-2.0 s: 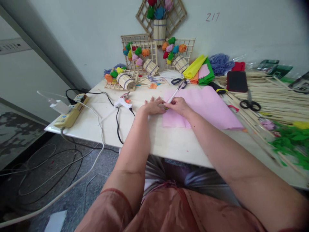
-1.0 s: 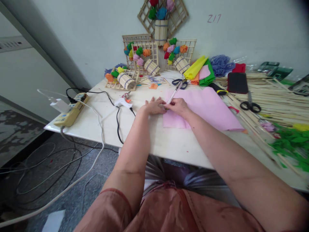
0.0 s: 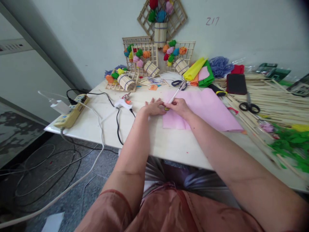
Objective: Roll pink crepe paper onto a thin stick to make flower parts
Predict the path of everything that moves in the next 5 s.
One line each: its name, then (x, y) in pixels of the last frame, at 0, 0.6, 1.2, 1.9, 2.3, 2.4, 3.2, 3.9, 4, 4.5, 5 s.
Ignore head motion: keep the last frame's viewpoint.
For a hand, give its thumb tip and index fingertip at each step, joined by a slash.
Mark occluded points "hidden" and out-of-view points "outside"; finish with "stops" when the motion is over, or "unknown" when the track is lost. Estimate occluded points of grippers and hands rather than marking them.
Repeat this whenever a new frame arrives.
white pen: (176, 93) (178, 109) (184, 102) (187, 111) (186, 111) (186, 110) (183, 109) stops
small yellow-green round template: (167, 109) (166, 108) (170, 107) (174, 106) (173, 108) stops
left hand: (165, 114)/(166, 106) (166, 113)/(166, 105) (165, 113)/(165, 104) (171, 113)/(170, 105) (172, 113)/(170, 104) (172, 113)/(171, 104) (174, 109)/(171, 101) (174, 109)/(172, 105) stops
right hand: (165, 104)/(167, 106) (169, 109)/(165, 105) (174, 97)/(172, 95) (176, 106)/(173, 103) (175, 108)/(171, 105) (174, 108)/(172, 105) stops

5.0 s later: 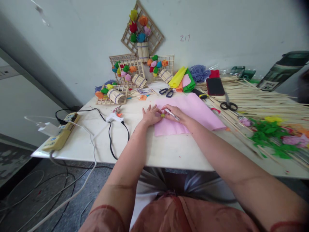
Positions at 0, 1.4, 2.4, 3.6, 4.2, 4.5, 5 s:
white pen: (172, 115) (172, 115) (180, 102) (178, 99) (178, 99) (170, 100) (172, 101)
right hand: (163, 116)/(161, 111) (163, 115)/(162, 110) (168, 105)/(166, 105) (164, 105)/(164, 106) (164, 106)/(165, 108) (161, 110)/(163, 112) (162, 109)/(163, 110)

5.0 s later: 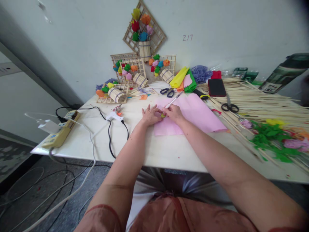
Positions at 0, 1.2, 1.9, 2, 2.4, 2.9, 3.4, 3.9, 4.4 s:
white pen: (173, 101) (181, 99) (176, 109) (176, 108) (173, 113) stops
left hand: (163, 118)/(162, 113) (164, 115)/(156, 103) (164, 114)/(158, 107) (164, 114)/(158, 107) (165, 114)/(160, 112) (166, 113)/(160, 111) (166, 114)/(163, 114) (164, 116)/(162, 114) (165, 116)/(163, 115)
right hand: (162, 108)/(163, 110) (168, 103)/(168, 105) (168, 110)/(165, 107) (169, 109)/(165, 106) (166, 113)/(163, 110) stops

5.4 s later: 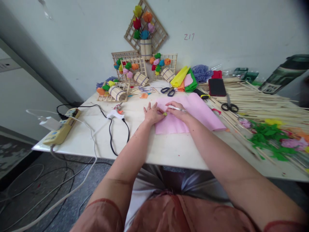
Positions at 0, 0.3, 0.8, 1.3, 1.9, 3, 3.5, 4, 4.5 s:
white pen: (176, 108) (178, 98) (174, 102) (170, 100) (170, 100) stops
right hand: (168, 110)/(165, 106) (166, 104)/(166, 106) (163, 111)/(163, 111) (162, 110)/(163, 112) stops

